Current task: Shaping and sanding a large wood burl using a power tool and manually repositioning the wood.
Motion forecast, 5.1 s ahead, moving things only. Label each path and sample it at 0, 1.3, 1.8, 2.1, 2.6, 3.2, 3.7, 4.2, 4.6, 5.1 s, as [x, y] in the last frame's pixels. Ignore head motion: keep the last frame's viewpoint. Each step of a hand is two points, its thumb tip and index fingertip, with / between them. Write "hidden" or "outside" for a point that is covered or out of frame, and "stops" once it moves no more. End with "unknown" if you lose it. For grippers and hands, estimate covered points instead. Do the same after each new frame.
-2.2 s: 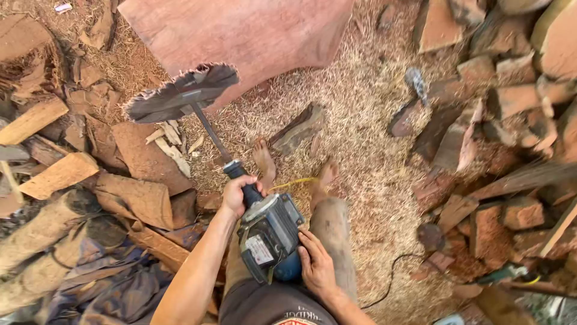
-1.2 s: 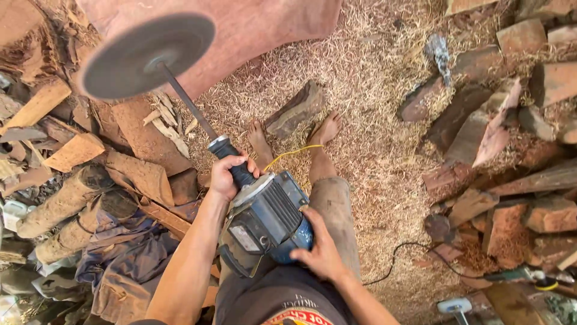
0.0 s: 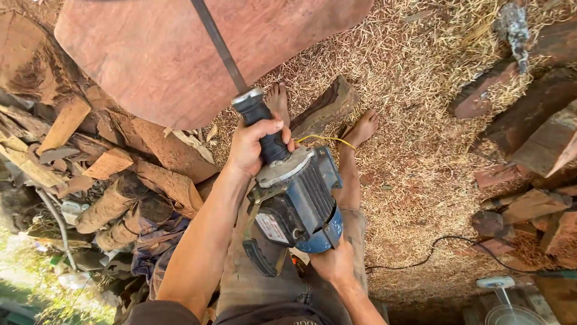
blue-gray power sander with long shaft and disc: [296, 190] [292, 192] [302, 193] [303, 180] [302, 179] [305, 187] [300, 184] [308, 186] [317, 195] [321, 192]
left hand: [282, 125]/[280, 125] [285, 132]/[284, 126] [302, 133]/[300, 128] [304, 114]/[303, 109] [303, 114]/[303, 109] [307, 129]/[305, 122] [300, 124]/[299, 117] [319, 125]/[316, 117] [324, 143]/[321, 139] [331, 141]/[329, 138]
right hand: [311, 249]/[323, 229] [300, 243]/[313, 223] [302, 243]/[316, 224] [305, 236]/[318, 218] [306, 236]/[320, 217] [306, 238]/[321, 219] [304, 236]/[320, 215] [307, 238]/[324, 217] [316, 245]/[333, 224] [317, 243]/[334, 221]

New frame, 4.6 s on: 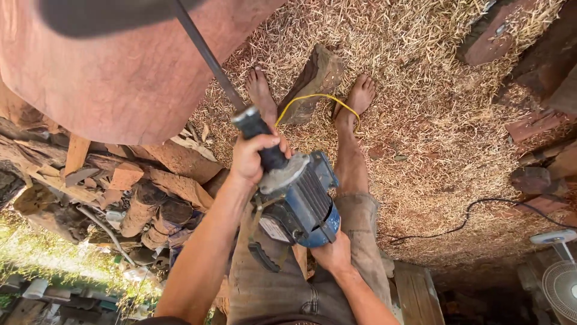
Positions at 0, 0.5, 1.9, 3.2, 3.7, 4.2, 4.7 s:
blue-gray power sander with long shaft and disc: [293, 194] [298, 190] [333, 130] [300, 164] [286, 170] [289, 162] [285, 122]
left hand: [278, 143]/[275, 138] [289, 137]/[288, 134] [365, 43]/[361, 50] [286, 107]/[282, 104] [261, 116]/[259, 108] [268, 102]/[265, 98] [264, 29]/[263, 31]
right hand: [309, 242]/[326, 217] [309, 240]/[327, 214] [327, 188]/[330, 182] [323, 203]/[337, 184] [312, 215]/[324, 202] [309, 199]/[324, 185] [306, 182]/[329, 164]

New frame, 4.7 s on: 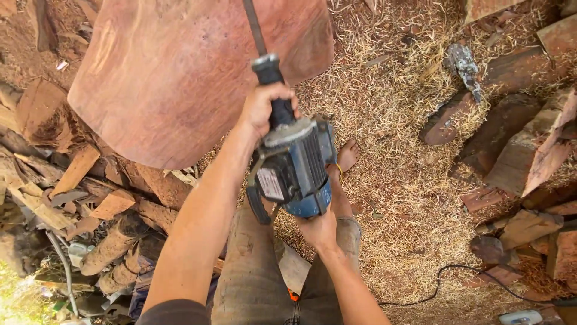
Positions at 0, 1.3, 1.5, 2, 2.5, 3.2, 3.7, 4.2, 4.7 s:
blue-gray power sander with long shaft and disc: [292, 158] [297, 216] [267, 243] [259, 246] [256, 255] [252, 249] [269, 251] [290, 246] [268, 234]
left hand: [293, 93]/[291, 94] [266, 183]/[267, 184] [230, 218]/[235, 217] [218, 226]/[220, 225] [216, 234]/[218, 230] [212, 229]/[213, 226] [231, 231]/[233, 227] [256, 224]/[253, 218] [232, 220]/[235, 217]
right hand: [300, 213]/[319, 200] [314, 249]/[335, 229] [305, 273]/[317, 243] [297, 274]/[301, 259] [295, 283]/[305, 256] [283, 275]/[298, 256] [304, 277]/[313, 262] [321, 270]/[322, 268] [303, 251]/[305, 227]

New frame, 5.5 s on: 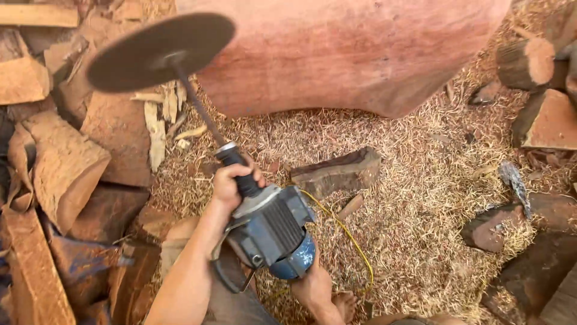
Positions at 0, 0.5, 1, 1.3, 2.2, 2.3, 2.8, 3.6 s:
blue-gray power sander with long shaft and disc: [270, 224] [314, 235] [264, 236] [303, 238] [264, 225] [272, 233] [274, 234] [294, 246]
left hand: [248, 171]/[251, 167] [335, 186]/[332, 185] [243, 188]/[246, 183] [310, 187]/[310, 188] [240, 179]/[243, 173] [247, 187]/[250, 181] [250, 188]/[253, 185] [287, 197]/[291, 192]
right hand: [296, 278]/[318, 238] [295, 284]/[299, 282] [285, 284]/[308, 247] [301, 291]/[306, 294] [289, 276]/[310, 236] [298, 279]/[322, 243] [298, 281]/[327, 243] [306, 297]/[331, 262]

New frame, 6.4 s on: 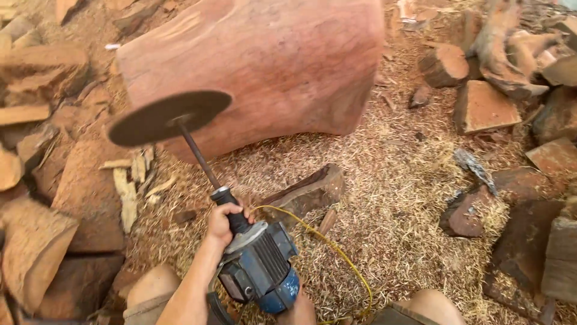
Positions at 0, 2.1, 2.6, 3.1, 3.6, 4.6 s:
blue-gray power sander with long shaft and disc: [257, 257] [273, 256] [252, 239] [328, 219] [235, 242] [309, 206]
left hand: [240, 209]/[241, 208] [263, 205]/[263, 205] [234, 188]/[237, 189] [340, 169]/[337, 168] [206, 191]/[209, 192] [326, 145]/[321, 146]

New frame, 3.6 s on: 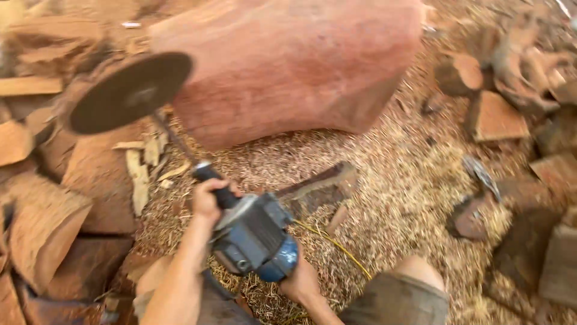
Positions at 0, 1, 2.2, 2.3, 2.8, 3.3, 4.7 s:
blue-gray power sander with long shaft and disc: [252, 233] [329, 202] [263, 227] [251, 232] [292, 177] [297, 192] [337, 181]
left hand: [227, 182]/[229, 183] [351, 143]/[344, 144] [253, 174]/[250, 176] [234, 179]/[230, 179] [302, 108]/[297, 112] [309, 128]/[301, 132] [365, 116]/[356, 116]
right hand: [285, 281]/[298, 239] [303, 257]/[312, 247] [272, 281]/[275, 278] [268, 282]/[272, 280] [291, 247]/[296, 230] [292, 259]/[295, 250] [313, 241]/[316, 232]

